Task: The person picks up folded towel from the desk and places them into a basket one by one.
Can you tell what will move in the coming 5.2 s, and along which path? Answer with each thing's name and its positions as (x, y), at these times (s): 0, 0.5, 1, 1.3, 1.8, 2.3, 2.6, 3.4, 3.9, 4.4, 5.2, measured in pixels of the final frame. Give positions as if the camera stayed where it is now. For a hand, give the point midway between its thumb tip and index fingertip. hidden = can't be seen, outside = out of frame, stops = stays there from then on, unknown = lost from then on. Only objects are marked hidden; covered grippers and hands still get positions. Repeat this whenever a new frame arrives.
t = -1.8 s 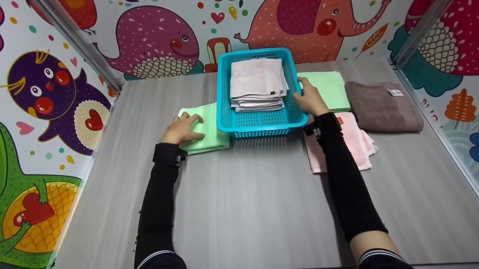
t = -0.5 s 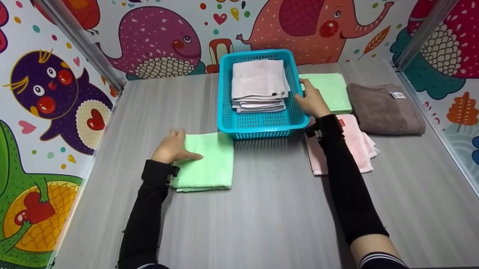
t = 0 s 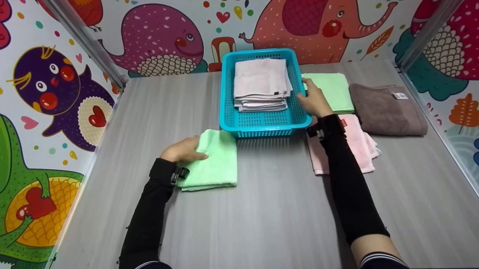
light green folded towel: (211, 161) (208, 152) (203, 141) (205, 125) (228, 109) (247, 104) (250, 103) (258, 94) (260, 72) (257, 60) (259, 71)
left hand: (204, 150) (204, 141) (199, 129) (198, 115) (220, 97) (240, 90) (238, 86) (242, 97) (244, 75) (241, 64) (241, 72)
right hand: (300, 89) (300, 89) (299, 89) (300, 88) (294, 70) (262, 82) (266, 78) (269, 85) (277, 69) (277, 59) (277, 72)

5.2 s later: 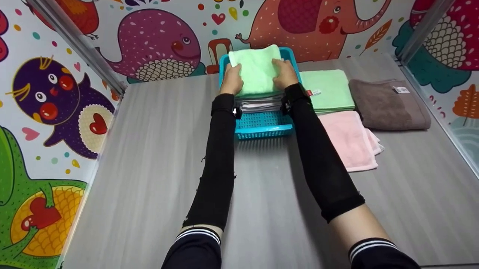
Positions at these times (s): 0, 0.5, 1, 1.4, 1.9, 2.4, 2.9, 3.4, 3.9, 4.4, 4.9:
left hand: (239, 73) (242, 77) (255, 81) unknown
right hand: (275, 72) (274, 81) (270, 80) (270, 81) (270, 80) (271, 74) (284, 67) (295, 90) (292, 93) (335, 98) (356, 133)

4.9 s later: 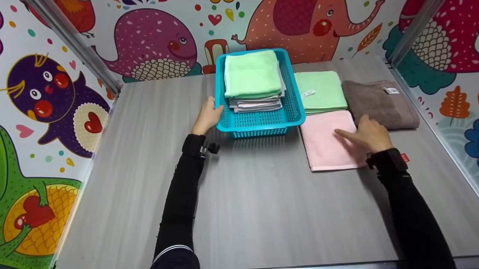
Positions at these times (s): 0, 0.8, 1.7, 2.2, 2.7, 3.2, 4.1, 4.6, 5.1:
pink folded towel: (335, 140) (333, 129) (337, 104) (321, 86) (282, 78) (264, 89) (253, 85) (255, 86) (255, 103)
left hand: (218, 109) (219, 109) (219, 109) (219, 109) (220, 108) (236, 89) (237, 85) (236, 86) (241, 105)
right hand: (348, 132) (339, 120) (343, 93) (329, 75) (294, 66) (273, 75) (272, 76) (274, 75) (269, 103)

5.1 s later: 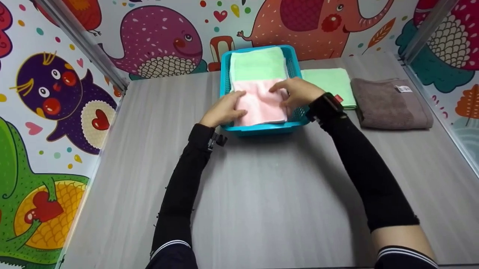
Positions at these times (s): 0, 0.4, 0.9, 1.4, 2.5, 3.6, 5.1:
light green folded towel with tag: (329, 86) (329, 86) (329, 86) (329, 86) (329, 86) (328, 87) (332, 112)
left hand: (246, 103) (248, 116) (245, 119) (247, 118) (230, 99) (225, 103) (225, 103)
right hand: (274, 102) (275, 110) (276, 113) (279, 115) (275, 100) (312, 92) (314, 122)

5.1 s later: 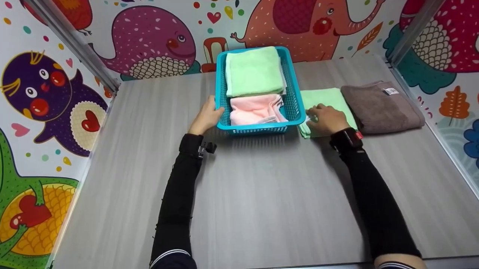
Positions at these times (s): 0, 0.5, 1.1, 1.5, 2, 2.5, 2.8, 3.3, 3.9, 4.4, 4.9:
light green folded towel with tag: (326, 111) (328, 133) (328, 134) (325, 133) (331, 126) (329, 97) (330, 93) (310, 82) (265, 98) (259, 90) (255, 101)
left hand: (219, 104) (219, 104) (218, 104) (219, 103) (220, 103) (219, 104) (219, 103) (230, 94) (244, 88) (241, 94) (240, 109)
right hand: (307, 122) (314, 135) (341, 127) (330, 125) (335, 112) (337, 83) (340, 77) (319, 72) (278, 91) (275, 87) (272, 104)

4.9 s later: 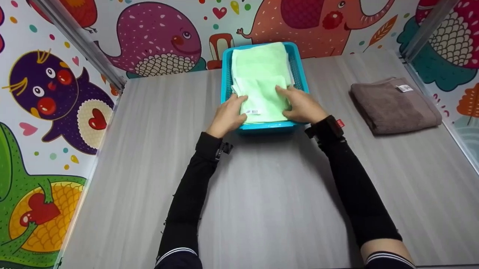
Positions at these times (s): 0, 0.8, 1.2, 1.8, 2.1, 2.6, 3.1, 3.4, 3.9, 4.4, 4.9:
light green folded towel with tag: (262, 99) (263, 108) stops
brown folded towel: (395, 106) (395, 106) (395, 106) (395, 106) (395, 106) (395, 106) (386, 106) (378, 107) (346, 108) stops
left hand: (246, 108) (245, 122) (242, 122) (228, 101) (224, 101) stops
right hand: (279, 102) (282, 120) (285, 123) (281, 107) (282, 105) (290, 98) (405, 96) (399, 103) (369, 105) (373, 105) (367, 103)

